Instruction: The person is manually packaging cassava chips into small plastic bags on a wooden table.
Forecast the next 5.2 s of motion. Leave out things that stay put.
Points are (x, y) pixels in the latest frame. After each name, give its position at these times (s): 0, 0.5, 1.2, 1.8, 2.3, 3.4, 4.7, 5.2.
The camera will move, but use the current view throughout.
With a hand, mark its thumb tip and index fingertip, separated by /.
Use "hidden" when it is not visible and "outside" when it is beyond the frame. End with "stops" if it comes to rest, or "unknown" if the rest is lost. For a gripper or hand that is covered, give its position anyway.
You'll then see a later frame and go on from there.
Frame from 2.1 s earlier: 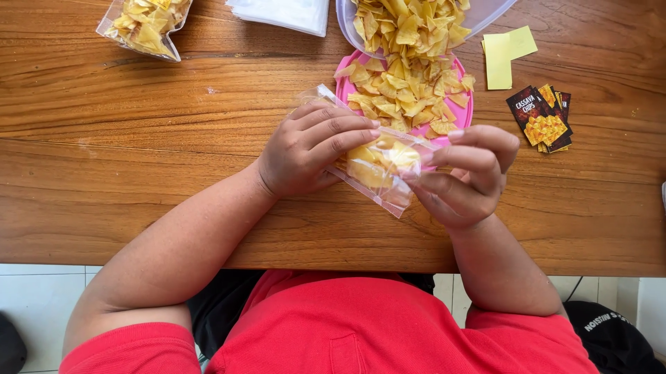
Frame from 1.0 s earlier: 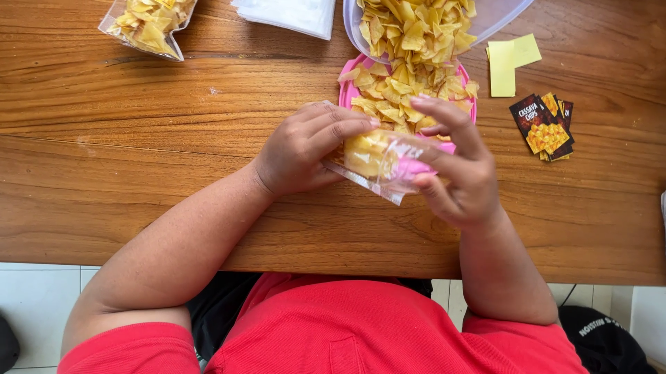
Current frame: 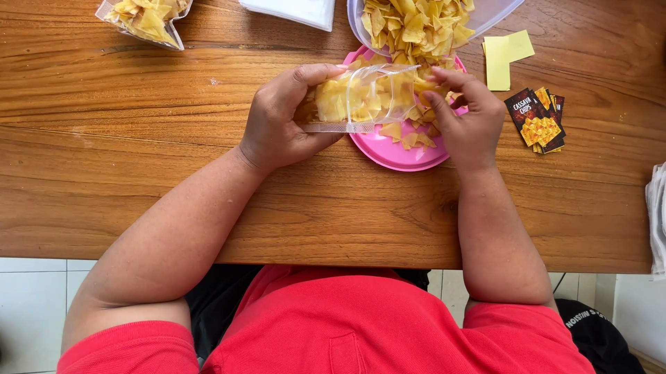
clear plastic bag of chips: (357, 99) (357, 100) (363, 118) (369, 136) (374, 125) (359, 97) (359, 105) (360, 107)
yellow cassava chip: (425, 85) (428, 89) (450, 127) hidden hidden hidden hidden hidden
left hand: (353, 126)/(338, 73) (353, 127)/(339, 74) (355, 131)/(354, 88) (367, 146)/(377, 114) (367, 140)/(366, 99) (347, 116)/(341, 71) (352, 123)/(352, 79) (354, 122)/(355, 80)
right hand: (423, 91)/(435, 72) (438, 88)/(448, 70) (472, 128)/(491, 128) (423, 125)/(424, 140) (423, 160)/(400, 126) (431, 128)/(446, 90) (456, 124)/(466, 102) (451, 123)/(463, 111)

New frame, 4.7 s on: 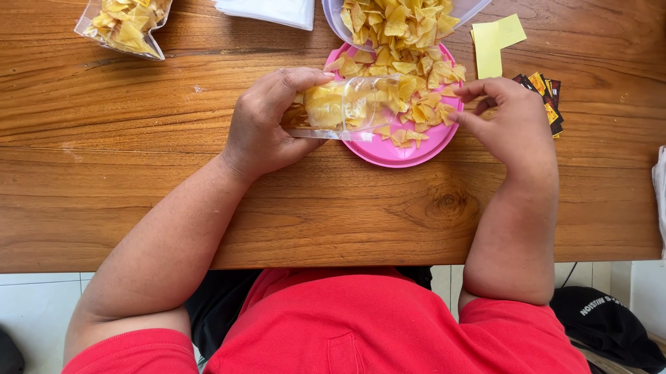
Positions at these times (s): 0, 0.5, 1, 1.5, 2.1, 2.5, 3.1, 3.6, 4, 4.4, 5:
clear plastic bag of chips: (339, 106) (340, 107) (342, 107) (359, 137) (342, 130) (343, 136) (311, 69) (318, 72) (323, 74) stops
yellow cassava chip: hidden (439, 108) (436, 82) (400, 138) hidden hidden hidden hidden hidden hidden hidden
left hand: (334, 124)/(330, 80) (336, 122)/(332, 81) (338, 122)/(332, 82) (348, 144)/(360, 113) (340, 152)/(364, 137) (344, 161)/(368, 148) (325, 106)/(292, 58) (328, 114)/(296, 63) (331, 117)/(299, 66) stops
right hand: (447, 117)/(456, 94) (442, 116)/(453, 104) (447, 83)/(453, 74) (405, 147)/(415, 143) (406, 153)/(414, 157) (410, 156)/(421, 164) (428, 97)/(442, 71) (405, 93)/(402, 75) (424, 86)/(433, 66) (466, 62)/(469, 39) (447, 71)/(436, 56)

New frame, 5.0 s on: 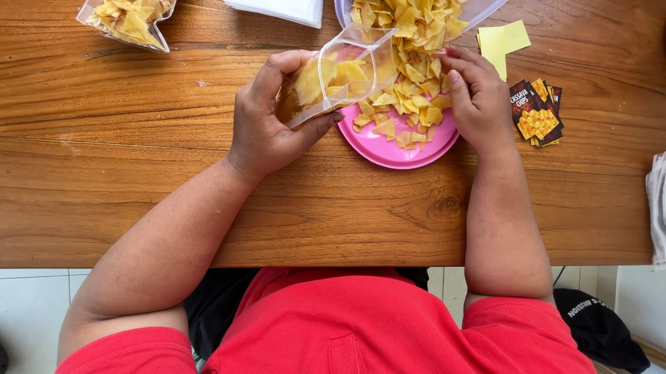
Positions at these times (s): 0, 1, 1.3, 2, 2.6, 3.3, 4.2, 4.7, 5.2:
yellow paper slips: (499, 45) (499, 45) (499, 45) (510, 45) (510, 45) (509, 45) (511, 54) stops
right hand: (453, 73)/(442, 58) (498, 57)/(502, 53) (482, 84)/(486, 62) (455, 59)/(452, 39) (490, 70)/(487, 67) (476, 74)/(467, 59) (443, 109)/(455, 103) (433, 140)/(426, 128) (433, 128)/(425, 99)

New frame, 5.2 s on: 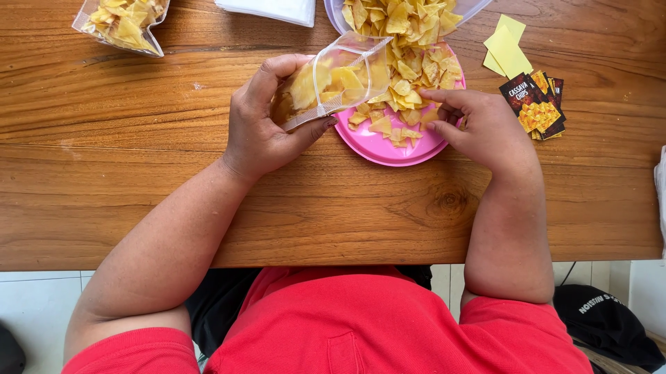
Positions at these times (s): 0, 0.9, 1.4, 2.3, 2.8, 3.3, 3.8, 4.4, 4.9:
small cassava chip: hidden (466, 64) (448, 76) (442, 85) (442, 108) (445, 85) hidden hidden hidden
right hand: (431, 124)/(422, 95) (474, 56)/(475, 57) (456, 68)/(456, 70) (439, 93)/(451, 87) (443, 114)/(448, 111) (440, 93)/(447, 88) (420, 124)/(426, 120) (413, 119)/(419, 115) (414, 112)/(426, 111)

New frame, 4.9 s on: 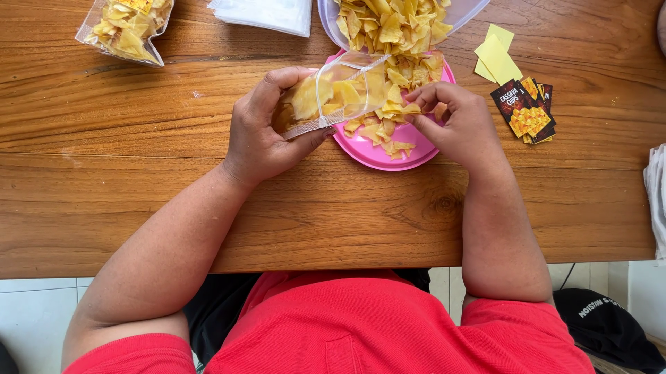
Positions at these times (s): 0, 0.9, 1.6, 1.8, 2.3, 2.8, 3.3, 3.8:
clear plastic bag of chips: (331, 93) (331, 93) (331, 95) (331, 97) (330, 97) (332, 96) (331, 96) (347, 124)
yellow cassava chip: hidden (399, 111) (410, 93) (425, 85) (460, 111) (433, 109) (418, 113) (434, 117)
left hand: (332, 130)/(310, 76) (335, 130)/(310, 77) (333, 131)/(310, 78) (332, 134)/(311, 80) (332, 132)/(310, 81) (333, 133)/(311, 79) (333, 133)/(310, 81) (344, 144)/(333, 103)
right hand: (407, 117)/(419, 116) (396, 121)/(401, 106) (422, 96)/(420, 91) (429, 92)/(434, 87) (451, 122)/(461, 119) (430, 117)/(445, 110) (417, 126)/(428, 116) (426, 121)/(448, 117)

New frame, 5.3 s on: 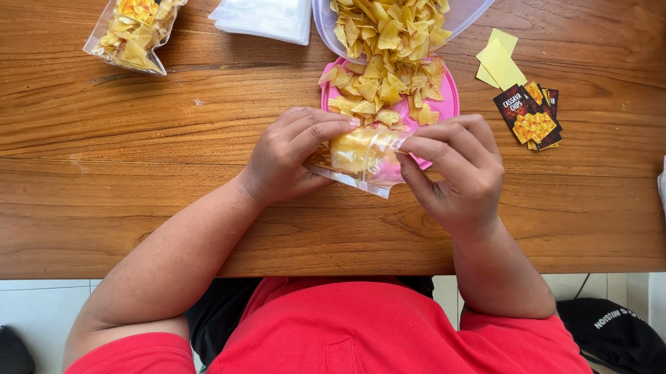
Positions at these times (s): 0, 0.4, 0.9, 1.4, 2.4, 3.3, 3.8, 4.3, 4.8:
clear plastic bag of chips: (354, 154) (352, 147) (342, 141) (333, 146) (332, 149) (332, 148) (352, 153) (316, 99) (324, 106)
yellow cassava chip: (393, 149) (393, 151) (389, 167) hidden hidden hidden hidden hidden hidden
left hand: (358, 164)/(355, 129) (338, 173)/(348, 129) (336, 154)/(354, 146) (342, 162)/(356, 162) (342, 173)/(353, 162) (327, 161)/(355, 145) (352, 166)/(355, 130) (324, 133)/(292, 82) (327, 137)/(301, 86)
right hand: (399, 144)/(401, 148) (406, 143)/(408, 147) (405, 167)/(394, 158) (403, 173)/(414, 172) (395, 167)/(397, 162) (393, 165)/(408, 165) (397, 150)/(399, 146) (391, 108)/(386, 83) (410, 96)/(418, 79)

